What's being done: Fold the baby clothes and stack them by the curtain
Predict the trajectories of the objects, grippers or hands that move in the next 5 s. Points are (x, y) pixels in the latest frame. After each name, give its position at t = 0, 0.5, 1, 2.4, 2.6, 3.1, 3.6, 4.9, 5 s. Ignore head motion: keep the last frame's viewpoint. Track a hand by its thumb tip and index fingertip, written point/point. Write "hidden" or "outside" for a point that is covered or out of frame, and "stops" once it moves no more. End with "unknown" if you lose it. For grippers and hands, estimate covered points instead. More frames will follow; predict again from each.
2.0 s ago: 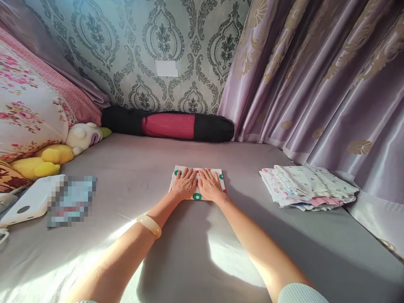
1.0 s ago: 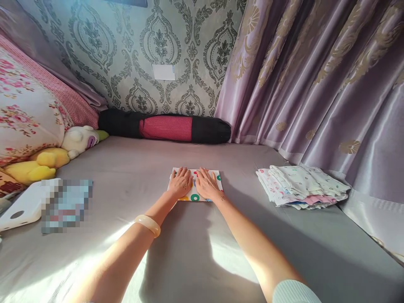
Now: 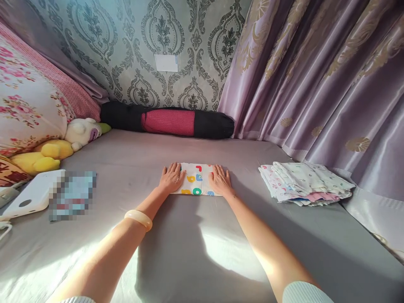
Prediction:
left hand: (184, 171)/(181, 165) (194, 179)/(190, 170) (186, 180)/(183, 173) (169, 178)/(174, 176) (168, 178)/(173, 176) (162, 176)/(166, 170) (168, 171)/(174, 166) (182, 164)/(183, 163) (183, 164)/(183, 162)
right hand: (212, 174)/(214, 167) (203, 178)/(205, 169) (207, 173)/(210, 166) (180, 174)/(183, 166) (180, 175)/(183, 166) (168, 175)/(171, 166) (193, 168)/(189, 162) (212, 168)/(208, 163) (214, 168)/(209, 163)

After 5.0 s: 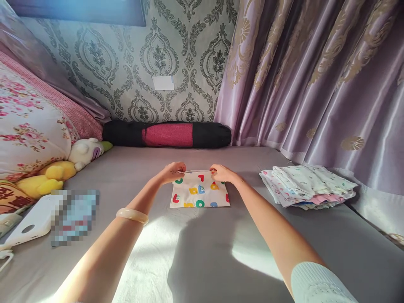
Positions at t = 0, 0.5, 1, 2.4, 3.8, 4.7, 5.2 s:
folded white baby cloth with colorful letters: (199, 189) (201, 181) (202, 179) (203, 193) stops
left hand: (183, 176)/(184, 174) (185, 165)/(189, 163) (180, 176)/(187, 175) (200, 187)/(201, 180) (190, 187)/(190, 179) (198, 197)/(194, 187) (192, 195)/(189, 187)
right hand: (214, 178)/(209, 172) (219, 170)/(218, 170) (224, 178)/(216, 177) (203, 188)/(201, 179) (217, 188)/(217, 179) (208, 188)/(212, 178) (203, 186)/(206, 177)

